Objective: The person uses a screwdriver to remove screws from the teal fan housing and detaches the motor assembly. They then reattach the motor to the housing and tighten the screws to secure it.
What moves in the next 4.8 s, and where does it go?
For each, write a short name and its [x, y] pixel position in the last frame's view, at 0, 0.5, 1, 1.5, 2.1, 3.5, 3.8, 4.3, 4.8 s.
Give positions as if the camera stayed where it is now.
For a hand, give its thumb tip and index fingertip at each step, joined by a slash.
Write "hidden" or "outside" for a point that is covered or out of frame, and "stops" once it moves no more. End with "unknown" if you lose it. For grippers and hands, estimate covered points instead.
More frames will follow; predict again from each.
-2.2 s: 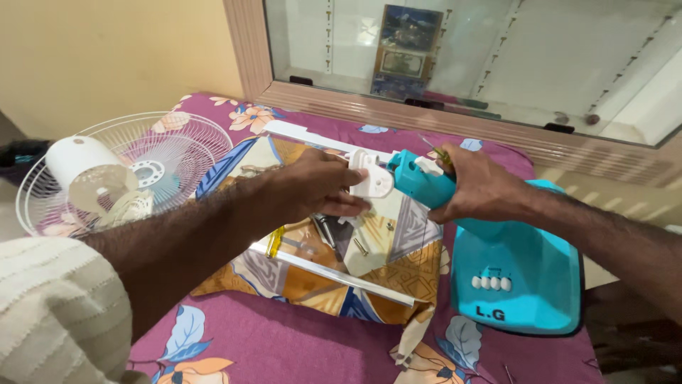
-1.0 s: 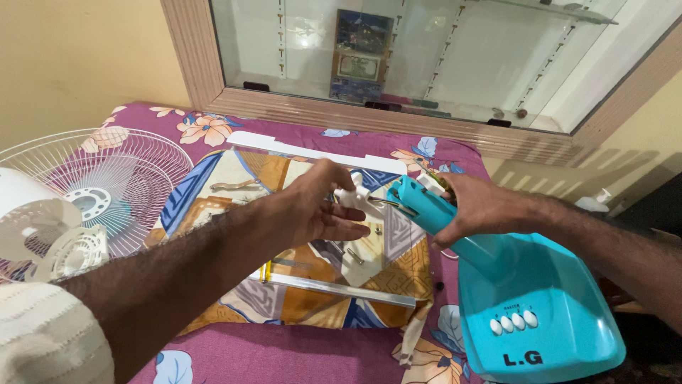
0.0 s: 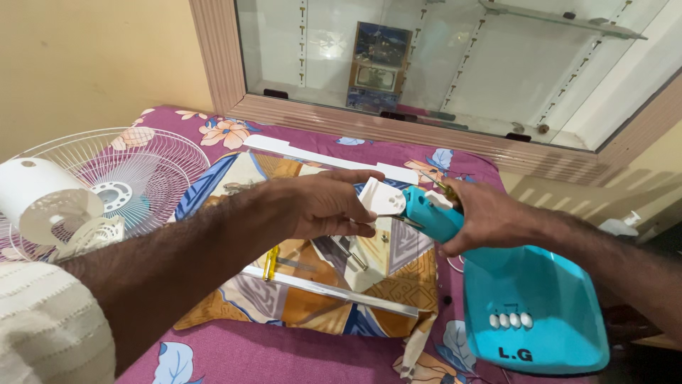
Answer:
teal fan base with neck: [511, 283] [492, 290] [495, 275] [493, 298] [497, 301] [495, 275] [498, 269] [504, 284] [506, 276]
white plastic neck joint: [382, 198] [386, 180] [383, 182] [395, 181] [405, 183] [387, 180] [379, 172] [354, 157] [353, 169]
yellow-handled screwdriver: [447, 191] [443, 194] [459, 181] [451, 201] [453, 205] [442, 173] [446, 170] [434, 173] [435, 174]
wired metal fan motor with black capacitor: [336, 237] [333, 236] [328, 218] hidden hidden hidden hidden hidden hidden
left hand: [370, 220]/[383, 179] [383, 199]/[374, 204] [374, 197]/[362, 204] [386, 195]/[378, 197] [398, 198]/[381, 195] [386, 204]/[368, 192] [384, 194]/[368, 200] [357, 174]/[335, 169] [387, 160]/[350, 167]
right hand: [436, 253]/[431, 207] [431, 254]/[427, 200] [436, 239]/[453, 197] [448, 266]/[433, 231] [460, 269]/[425, 236] [432, 236]/[443, 182] [428, 232]/[449, 174] [421, 239]/[444, 183] [427, 240]/[447, 193]

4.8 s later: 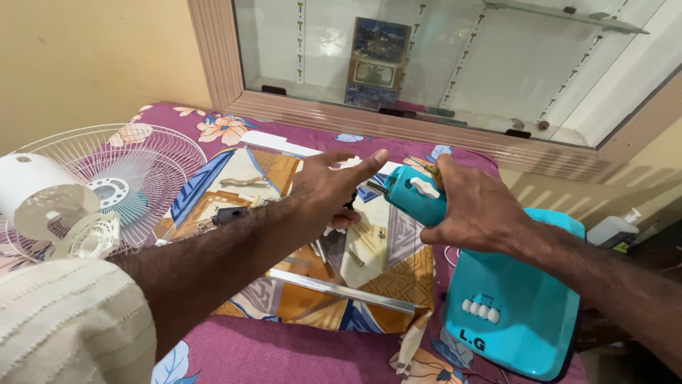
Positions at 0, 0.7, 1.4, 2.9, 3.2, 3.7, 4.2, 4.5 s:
teal fan base with neck: [503, 273] [493, 277] [509, 288] [483, 298] [478, 300] stops
white plastic neck joint: [350, 165] [365, 178] [375, 175] [385, 194] [383, 189] [381, 192] [385, 198] [386, 196]
yellow-handled screwdriver: [433, 171] [437, 167] [439, 175] [423, 189] stops
left hand: [383, 156]/[348, 163] [374, 188]/[360, 150] [383, 195]/[368, 180] [395, 207]/[376, 184] [394, 197]/[376, 192] [389, 189]/[372, 178] [388, 214]/[380, 190] [390, 211]/[376, 184]
right hand: [424, 236]/[444, 190] [424, 229]/[444, 180] [436, 242]/[434, 194] [430, 255]/[421, 220] [429, 263]/[418, 236] [418, 258]/[418, 213] [412, 254]/[433, 204] [411, 255]/[432, 204]

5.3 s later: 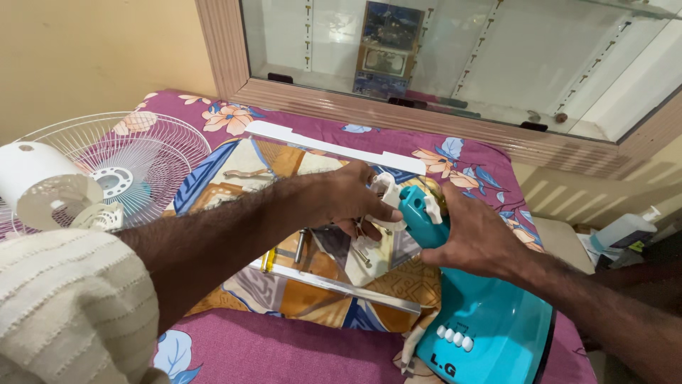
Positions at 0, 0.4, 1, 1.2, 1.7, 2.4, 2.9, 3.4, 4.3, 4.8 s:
teal fan base with neck: [482, 299] [482, 300] [482, 300] [483, 300] [487, 303] [489, 259] [490, 276] [494, 276] [507, 263] [498, 255]
white plastic neck joint: [387, 194] [387, 186] [381, 193] [383, 189] [378, 201] [379, 189] [388, 195] [385, 204] [368, 224] [371, 211]
yellow-handled screwdriver: [436, 189] [445, 199] [439, 193] [442, 195] [445, 206] [440, 204] [448, 210] [448, 237] [436, 270] [435, 254]
left hand: [399, 216]/[376, 186] [403, 209]/[381, 184] [393, 207]/[369, 186] [401, 210]/[384, 181] [382, 225]/[361, 178] [385, 210]/[388, 166] [396, 222]/[393, 185] [383, 228]/[392, 198] [372, 252]/[381, 215] [377, 233]/[372, 203]
right hand: [422, 255]/[437, 204] [426, 257]/[436, 208] [428, 258]/[439, 207] [427, 259]/[432, 205] [425, 278]/[439, 208] [427, 244]/[447, 212] [425, 249]/[456, 219] [423, 260]/[454, 230] [420, 264]/[446, 260] [423, 263]/[443, 246]

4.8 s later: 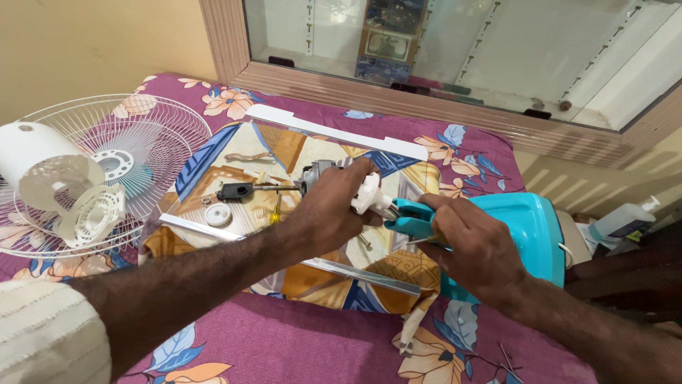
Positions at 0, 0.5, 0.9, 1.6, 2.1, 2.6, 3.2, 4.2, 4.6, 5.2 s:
teal fan base with neck: [498, 240] [498, 241] [495, 237] [490, 250] [484, 244] [485, 245] [479, 245] stops
white plastic neck joint: [372, 196] [374, 190] [370, 184] [392, 177] [371, 215] [382, 205] [398, 159] [389, 181] [385, 195] [393, 187]
yellow-handled screwdriver: [435, 239] [436, 234] [445, 220] [484, 170] [459, 161] [450, 171] [469, 147] [463, 141] [454, 148] [460, 140]
left hand: [377, 217]/[373, 188] [392, 214]/[376, 182] [402, 209]/[377, 184] [419, 205]/[396, 174] [388, 198]/[373, 199] [405, 188]/[404, 189] [420, 169]/[416, 170] [391, 195]/[382, 165] [380, 218]/[384, 176] [410, 218]/[392, 173]
right hand: [423, 248]/[443, 231] [422, 245]/[441, 223] [423, 241]/[443, 217] [453, 230]/[454, 188] [437, 222]/[449, 184] [430, 224]/[432, 191] [427, 177]/[457, 163] [428, 180]/[449, 158] [425, 194]/[443, 163] [424, 182]/[446, 156]

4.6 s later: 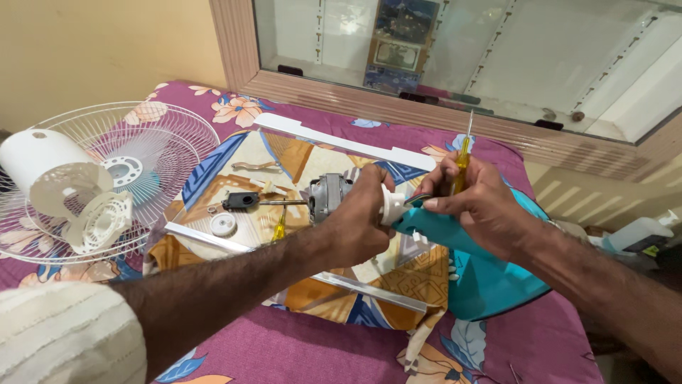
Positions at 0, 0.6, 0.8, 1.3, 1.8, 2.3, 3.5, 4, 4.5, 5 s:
teal fan base with neck: [485, 261] [485, 260] [488, 259] [490, 235] [498, 250] [531, 236] [532, 226] [532, 232] [528, 240] [524, 251]
white plastic neck joint: [392, 206] [400, 198] [408, 194] [396, 194] [391, 193] [380, 199] [370, 187] [367, 183] [372, 189] [366, 179]
yellow-handled screwdriver: [464, 160] [469, 152] [482, 147] [462, 203] [460, 193] [448, 183] [444, 171] [443, 171] [443, 169] [442, 174]
left hand: [386, 230]/[391, 187] [417, 230]/[399, 184] [430, 217]/[416, 172] [419, 216]/[398, 186] [409, 212]/[385, 197] [396, 218]/[380, 196] [377, 206]/[367, 183] [379, 199]/[363, 173] [396, 184]/[393, 187] [384, 162]/[390, 172]
right hand: [432, 207]/[452, 175] [432, 194]/[455, 168] [464, 195]/[473, 164] [439, 240]/[464, 195] [446, 243]/[460, 196] [456, 245]/[449, 192] [457, 237]/[445, 181] [460, 238]/[446, 181] [457, 237]/[451, 182] [452, 242]/[444, 181]

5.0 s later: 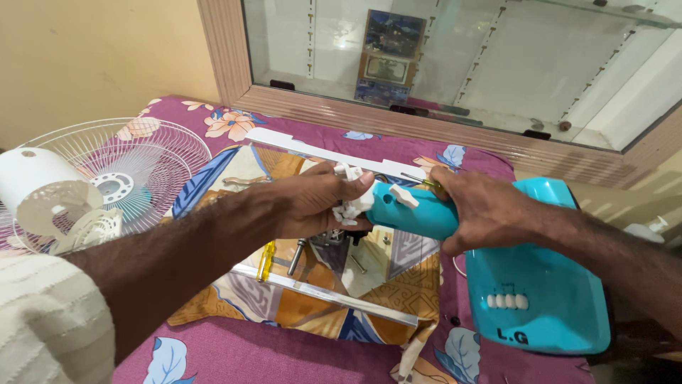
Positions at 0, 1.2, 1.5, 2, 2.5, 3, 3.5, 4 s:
teal fan base with neck: [514, 261] [501, 277] [500, 276] [489, 263] [483, 281] stops
white plastic neck joint: [356, 192] [364, 197] [370, 202] [349, 191] [371, 200] [383, 200] [399, 183] [404, 191]
yellow-handled screwdriver: [432, 186] [460, 192] [464, 189] [467, 194] [469, 205] [468, 206] [465, 203] [470, 202]
left hand: [373, 175]/[380, 185] [371, 214]/[372, 207] [365, 211]/[368, 190] [346, 211]/[355, 176] [371, 192]/[360, 180] [375, 165]/[376, 191] [398, 204]/[375, 202] [397, 191]/[381, 197]
right hand: [443, 253]/[434, 192] [453, 253]/[453, 200] [456, 253]/[452, 201] [447, 245]/[469, 206] [445, 258]/[464, 217] [444, 257]/[464, 217] [442, 254]/[464, 214] [446, 254]/[471, 216]

